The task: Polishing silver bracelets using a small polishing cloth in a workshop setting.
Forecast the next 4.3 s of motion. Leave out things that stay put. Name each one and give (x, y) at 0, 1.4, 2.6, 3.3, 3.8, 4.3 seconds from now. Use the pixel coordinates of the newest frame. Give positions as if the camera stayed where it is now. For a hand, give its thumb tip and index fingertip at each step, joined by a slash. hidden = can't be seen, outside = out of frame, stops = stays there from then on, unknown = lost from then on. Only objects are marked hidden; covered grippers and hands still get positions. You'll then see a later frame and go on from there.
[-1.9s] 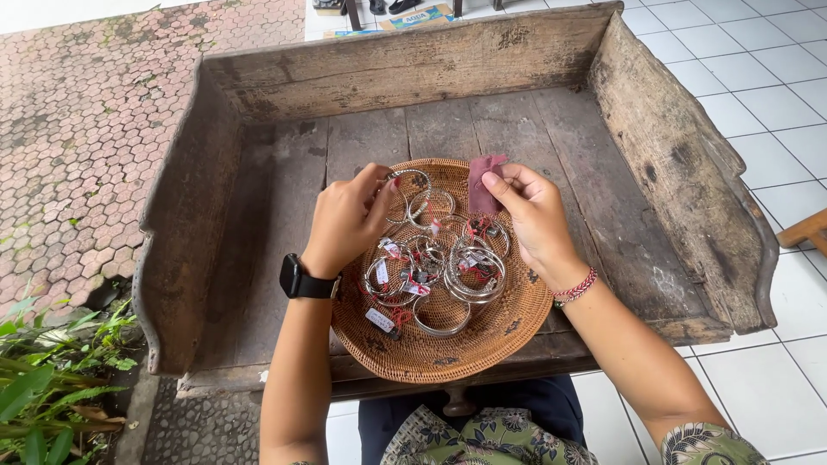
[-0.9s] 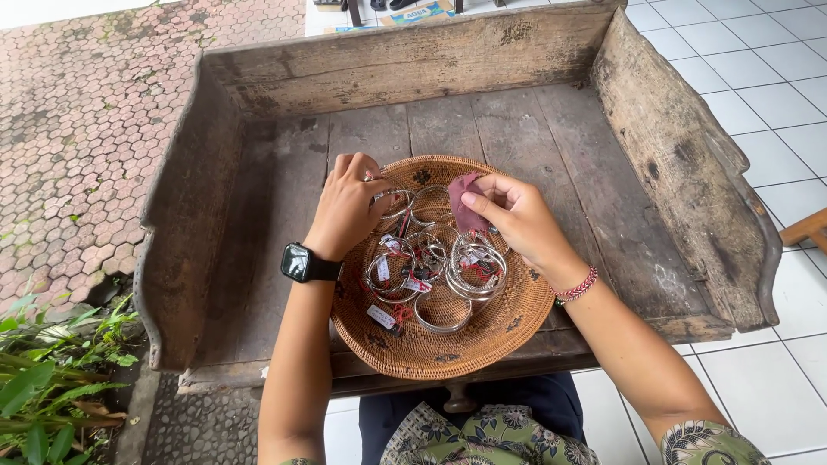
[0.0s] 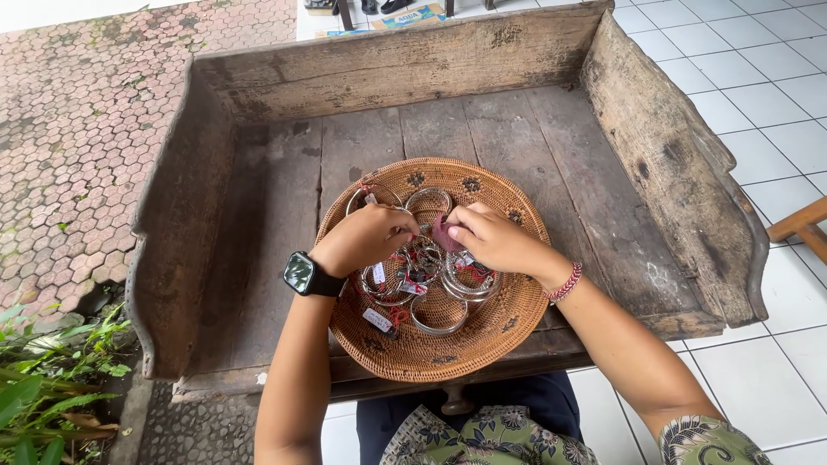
maroon polishing cloth: (446, 234) (448, 252) (464, 195) (458, 220) (455, 242) (451, 248)
wide engraved silver bracelet: (421, 251) (420, 238) (433, 215) (432, 223) (428, 233) (428, 241)
left hand: (410, 238)/(414, 239) (412, 236)/(415, 232) (422, 238)/(424, 232) (427, 229)/(436, 228) (433, 242)/(442, 239) (428, 247)/(423, 258)
right hand: (455, 230)/(452, 241) (447, 244)/(440, 248) (479, 185)/(467, 176) (455, 202)/(444, 212) (440, 237)/(435, 238) (436, 245)/(435, 250)

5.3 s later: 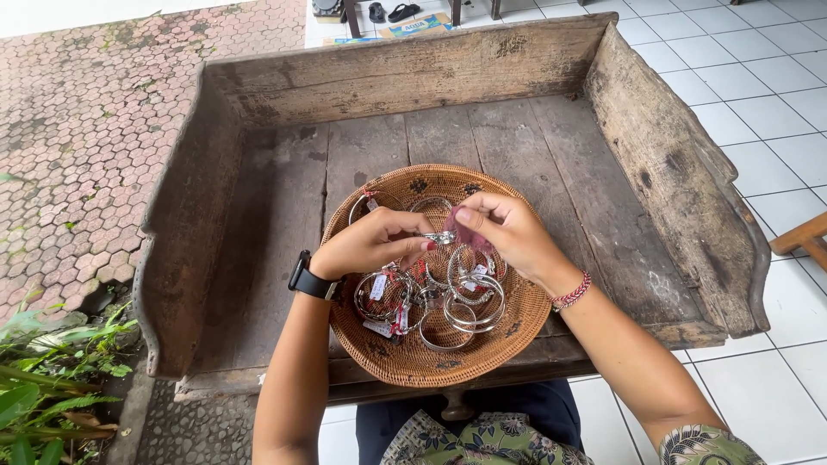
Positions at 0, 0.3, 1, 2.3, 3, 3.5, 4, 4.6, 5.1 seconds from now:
maroon polishing cloth: (465, 229) (465, 232) (471, 245) (467, 249) (458, 254) (460, 257) (464, 256) (466, 249) (466, 247)
right hand: (456, 212)/(449, 226) (458, 205)/(447, 226) (451, 235)/(444, 241) (453, 239)/(449, 239) (446, 244)/(444, 254) (442, 248)/(436, 250) (449, 250)/(445, 245) (456, 233)/(441, 241) (454, 231)/(453, 251)

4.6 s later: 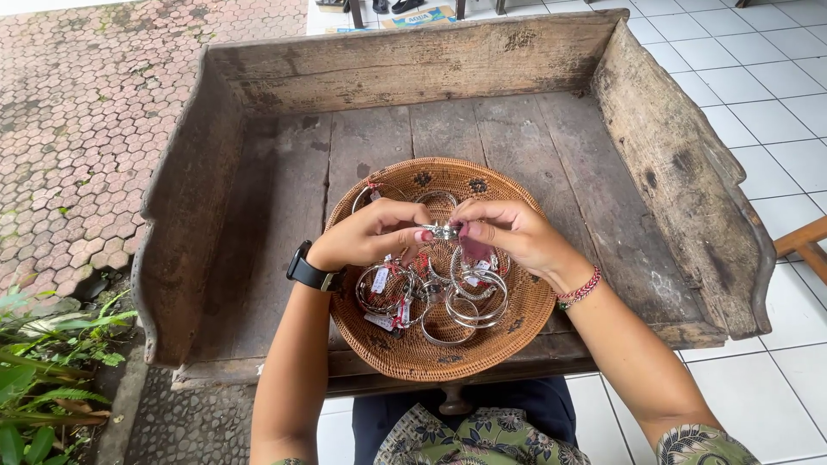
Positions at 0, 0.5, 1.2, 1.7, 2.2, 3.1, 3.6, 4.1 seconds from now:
right hand: (463, 227)/(448, 234) (461, 224)/(460, 245) (461, 234)/(456, 250) (450, 245)/(445, 246) (448, 241)/(449, 248) (459, 231)/(449, 237) (455, 232)/(449, 230) (446, 244)/(444, 246)

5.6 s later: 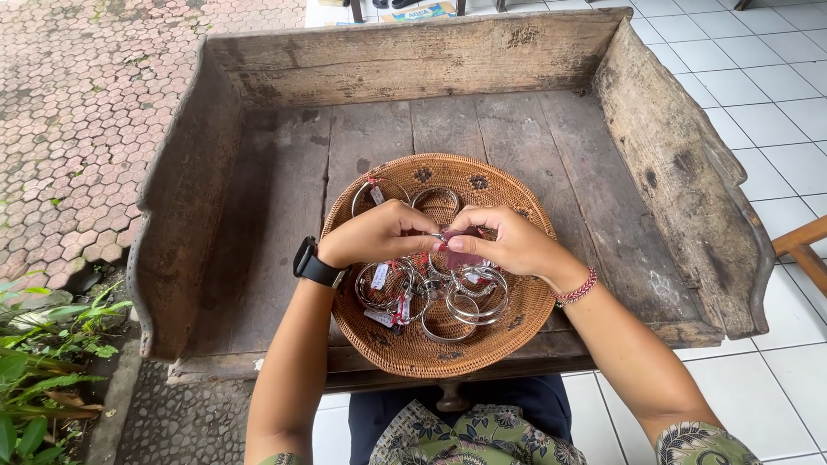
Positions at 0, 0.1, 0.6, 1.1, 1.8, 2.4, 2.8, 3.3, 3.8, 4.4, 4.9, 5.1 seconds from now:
maroon polishing cloth: (463, 251) (463, 250) (472, 245) (468, 243) (476, 255) (474, 245) (472, 244) (476, 244) (479, 221) (494, 201) (477, 196) (484, 201)
wide engraved silver bracelet: (441, 239) (441, 239) (443, 228) (444, 222) (437, 224) (440, 228) (439, 220) (441, 219) (446, 231) (448, 229) (450, 237) (451, 239)
left hand: (443, 247)/(455, 248) (443, 248)/(454, 249) (432, 229)/(435, 244) (439, 220)/(451, 214) (432, 229)/(446, 223) (435, 236)/(448, 232) (436, 228)/(444, 227) (436, 221)/(445, 217) (436, 230)/(449, 231) (438, 234)/(449, 234) (438, 241)/(445, 238) (438, 246)/(447, 240)
right hand: (449, 244)/(445, 249) (449, 245)/(445, 248) (458, 235)/(452, 240) (455, 232)/(449, 241) (466, 237)/(456, 245) (466, 220)/(455, 238) (465, 221)/(459, 217) (458, 229)/(454, 231) (481, 195)/(468, 206) (490, 177)/(462, 185) (474, 197)/(465, 191) (465, 202)/(467, 200)

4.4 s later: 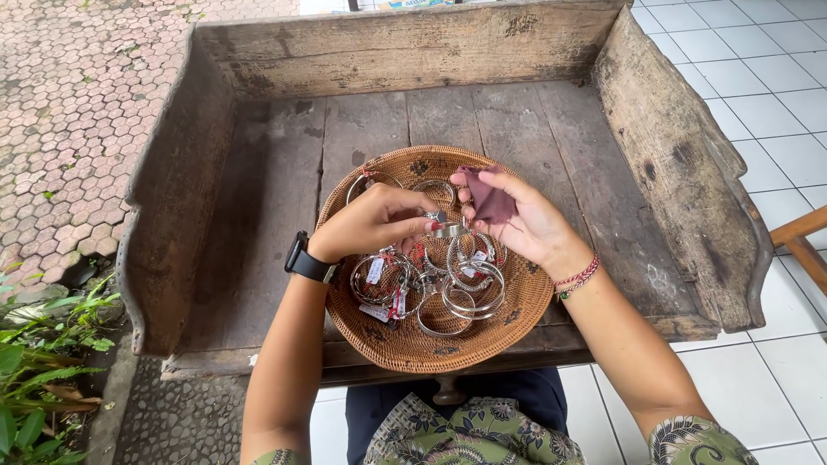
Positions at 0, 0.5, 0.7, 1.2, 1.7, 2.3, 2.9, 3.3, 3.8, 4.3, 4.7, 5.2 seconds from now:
maroon polishing cloth: (488, 195) (472, 190) (479, 195) (461, 203) (444, 213) (457, 200) (450, 209) (472, 198) (469, 199) (487, 195) stops
wide engraved silver bracelet: (442, 223) (444, 232) (445, 234) (439, 230) (430, 215) (438, 218) (440, 228) (452, 218) (455, 214) (470, 199) stops
left hand: (432, 229)/(443, 229) (432, 236)/(439, 233) (432, 241)/(441, 235) (431, 236)/(440, 226) (431, 226)/(429, 223) (432, 233)/(434, 239) (437, 243)/(425, 250) (444, 250)/(433, 195) (452, 254)/(461, 184) (470, 233)/(484, 167) (460, 240)/(476, 171) (457, 236)/(474, 164)
right hand: (485, 171)/(457, 178) (468, 191)/(459, 185) (460, 196)/(462, 194) (463, 198)/(454, 188) (450, 224)/(436, 210) (469, 206)/(457, 197) (456, 211)/(448, 206) (462, 199)/(471, 202) (456, 199)/(465, 211) (464, 195)/(467, 197) (464, 189)/(466, 190) (460, 186)/(466, 184)

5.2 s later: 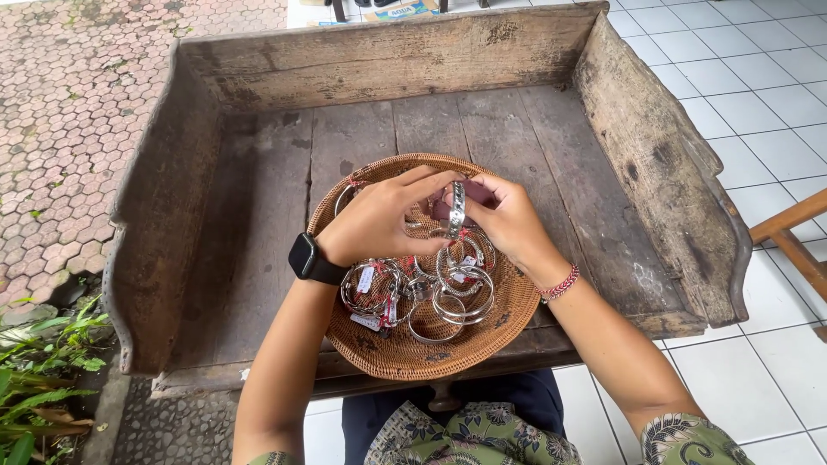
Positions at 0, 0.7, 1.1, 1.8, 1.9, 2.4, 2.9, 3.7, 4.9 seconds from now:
maroon polishing cloth: (470, 198) (464, 207) (449, 203) (441, 211) (441, 212) (436, 212) (442, 214) (441, 214) (434, 207)
wide engraved silver bracelet: (456, 209) (443, 199) (447, 195) (447, 189) (447, 190) (445, 191) (447, 193) (445, 191) (435, 183)
left hand: (445, 244)/(459, 173) (434, 233)/(448, 163) (433, 231)/(443, 163) (426, 229)/(439, 163) (425, 229)/(440, 164) (420, 233)/(435, 167) (424, 229)/(447, 166) (427, 230)/(443, 166) (430, 222)/(420, 158)
right hand: (446, 195)/(453, 193) (448, 188)/(446, 201) (463, 188)/(446, 193) (439, 210)/(444, 205) (442, 209)/(445, 210) (439, 216)/(447, 210) (440, 206)/(447, 220) (439, 201)/(439, 217) (441, 210)/(443, 205)

